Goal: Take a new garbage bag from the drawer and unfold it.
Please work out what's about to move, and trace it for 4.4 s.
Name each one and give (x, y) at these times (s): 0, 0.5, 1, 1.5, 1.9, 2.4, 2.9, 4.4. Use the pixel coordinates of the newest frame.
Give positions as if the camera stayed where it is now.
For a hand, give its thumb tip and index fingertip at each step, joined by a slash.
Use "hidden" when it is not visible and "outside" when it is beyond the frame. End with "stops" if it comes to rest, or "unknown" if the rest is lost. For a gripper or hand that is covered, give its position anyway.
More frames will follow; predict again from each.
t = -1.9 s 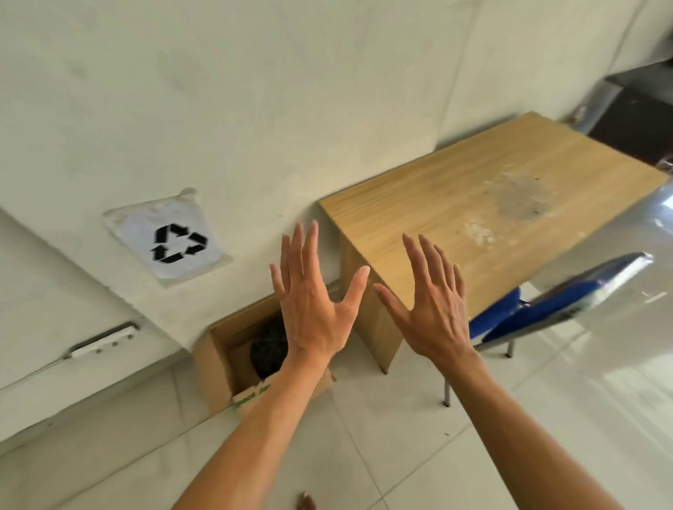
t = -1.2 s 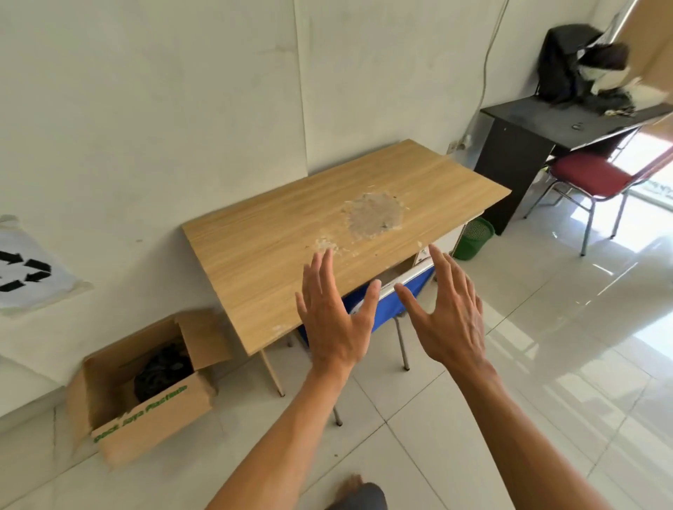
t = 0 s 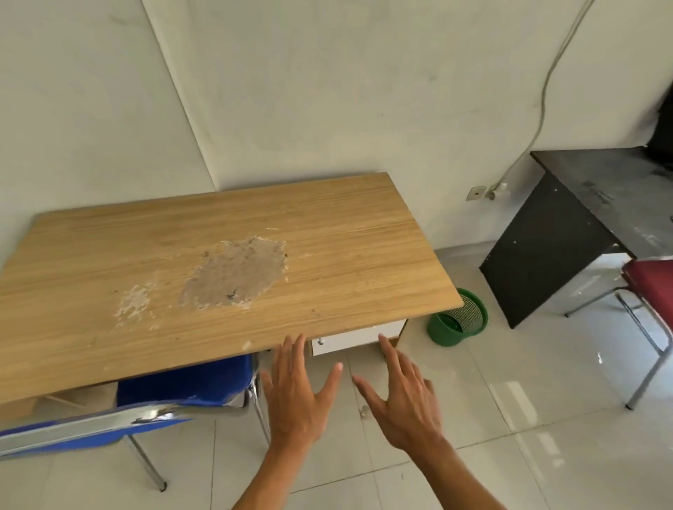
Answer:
white desk drawer: (357, 336) (357, 336) (359, 334) (381, 334) (381, 352) stops
black garbage bag: hidden hidden hidden hidden (381, 346) (381, 346) (380, 346) (381, 304)
left hand: (339, 364)/(300, 329) (353, 323)/(327, 296) (357, 326)/(328, 298) (358, 326)/(328, 297) (358, 326)/(328, 297) (357, 325)/(328, 298) (366, 350)/(349, 337) (362, 319)/(350, 292)
right hand: (356, 375)/(386, 330) (376, 341)/(388, 317) (372, 321)/(368, 330) (383, 341)/(374, 358) (386, 377)/(375, 390) (378, 380)/(373, 390) (395, 344)/(407, 338) (403, 303)/(406, 285)

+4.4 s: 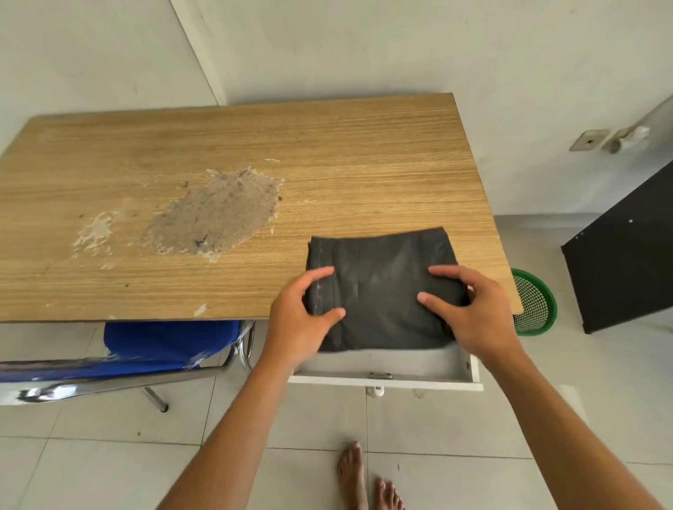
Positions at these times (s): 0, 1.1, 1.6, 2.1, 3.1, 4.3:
white desk drawer: (381, 365) (381, 365) (378, 348) (377, 327) (369, 329) hidden
black garbage bag: (383, 291) (371, 243) stops
left hand: (346, 311)/(336, 268) (365, 405)/(296, 327) (349, 387)/(298, 305) (351, 325)/(303, 286) (347, 342)/(304, 280) (320, 235)/(314, 218)
right hand: (417, 298)/(428, 271) (384, 395)/(395, 429) (376, 383)/(368, 394) (377, 328)/(370, 340) (385, 330)/(406, 319) (408, 217)/(434, 219)

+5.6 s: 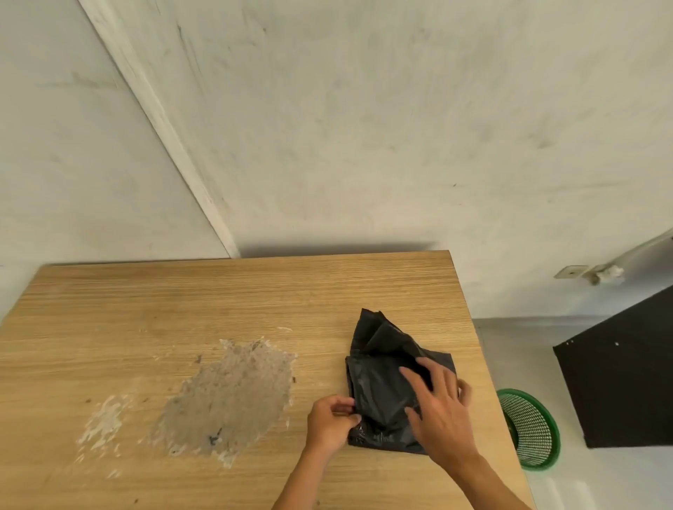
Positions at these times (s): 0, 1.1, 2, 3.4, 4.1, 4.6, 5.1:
black garbage bag: (391, 387) (467, 338) (437, 260) (372, 371) outside outside outside
left hand: (361, 421)/(358, 406) (425, 281)/(403, 201) (325, 89)/(339, 109) (383, 421)/(332, 367) outside outside outside
right hand: (400, 425)/(402, 376) (416, 224)/(418, 231) (516, 193)/(582, 152) (491, 352)/(503, 338) outside outside outside

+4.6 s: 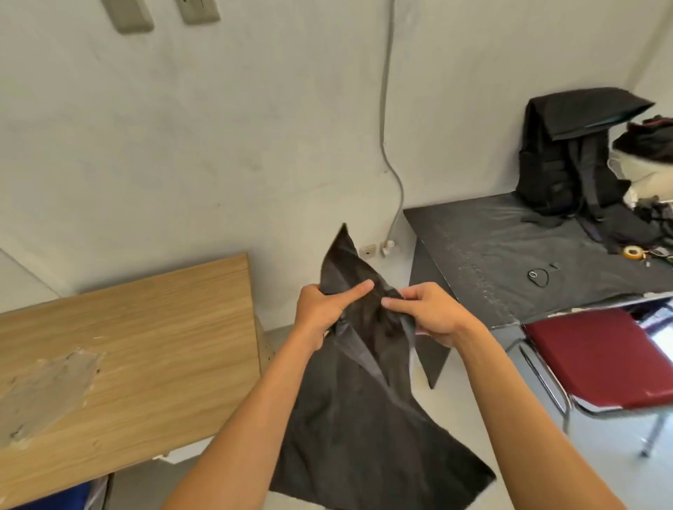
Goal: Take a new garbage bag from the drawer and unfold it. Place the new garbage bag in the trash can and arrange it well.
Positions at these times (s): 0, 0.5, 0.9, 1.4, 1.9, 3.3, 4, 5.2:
black garbage bag: (363, 405) (372, 358) (351, 357) (376, 366) (389, 356) (390, 359) (368, 368) (367, 401)
left hand: (374, 283)/(358, 292) (325, 344)/(335, 342) (307, 335)/(325, 354) (332, 356)/(339, 358) (367, 331)/(360, 341) (378, 340)/(335, 350) (344, 373)/(335, 356) (351, 391)/(348, 389)
right hand: (383, 305)/(382, 311) (389, 326)/(376, 333) (370, 323)/(370, 323) (379, 295)/(378, 319) (363, 298)/(363, 315) (378, 330)/(373, 334) (375, 336)/(370, 338) (365, 375)/(370, 379)

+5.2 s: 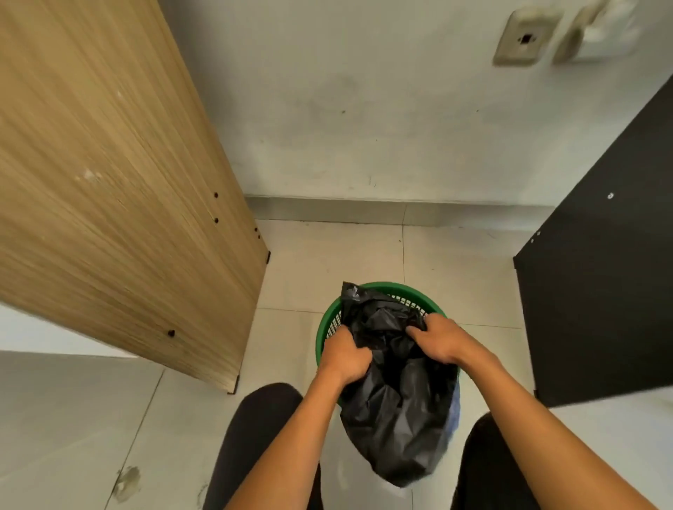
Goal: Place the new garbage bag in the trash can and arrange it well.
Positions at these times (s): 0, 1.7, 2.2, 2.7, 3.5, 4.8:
black garbage bag: (394, 384) (396, 341) (402, 326) (397, 315) (395, 303) (394, 312)
left hand: (366, 348)/(361, 340) (338, 278)/(340, 276) (342, 278)/(338, 272) (330, 282)/(339, 301) (360, 327)/(367, 335) (312, 303)/(294, 288)
right hand: (409, 328)/(418, 338) (403, 278)/(413, 287) (424, 267)/(423, 276) (447, 265)/(451, 310) (448, 340)/(473, 316) (438, 305)/(481, 286)

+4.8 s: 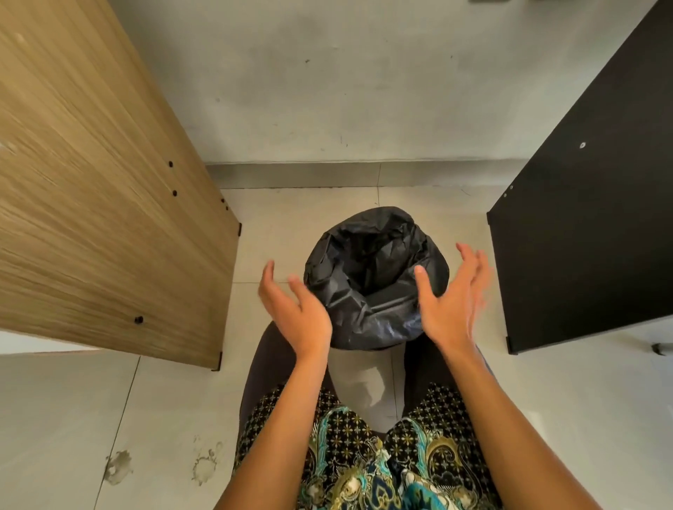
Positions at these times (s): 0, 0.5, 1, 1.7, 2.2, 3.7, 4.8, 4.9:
black garbage bag: (374, 278) (376, 274) (372, 279) (374, 284) (377, 285) (377, 304) stops
left hand: (289, 275)/(269, 261) (326, 258)/(329, 239) (364, 317)/(346, 275) (371, 306)/(362, 283) (353, 210)/(353, 232) (300, 278)/(312, 301) (300, 282)/(325, 302) (312, 286)/(324, 299)
right hand: (418, 267)/(459, 245) (405, 265)/(409, 243) (390, 308)/(389, 272) (382, 303)/(376, 289) (369, 206)/(389, 225) (402, 231)/(417, 254) (436, 243)/(431, 275) (440, 246)/(436, 275)

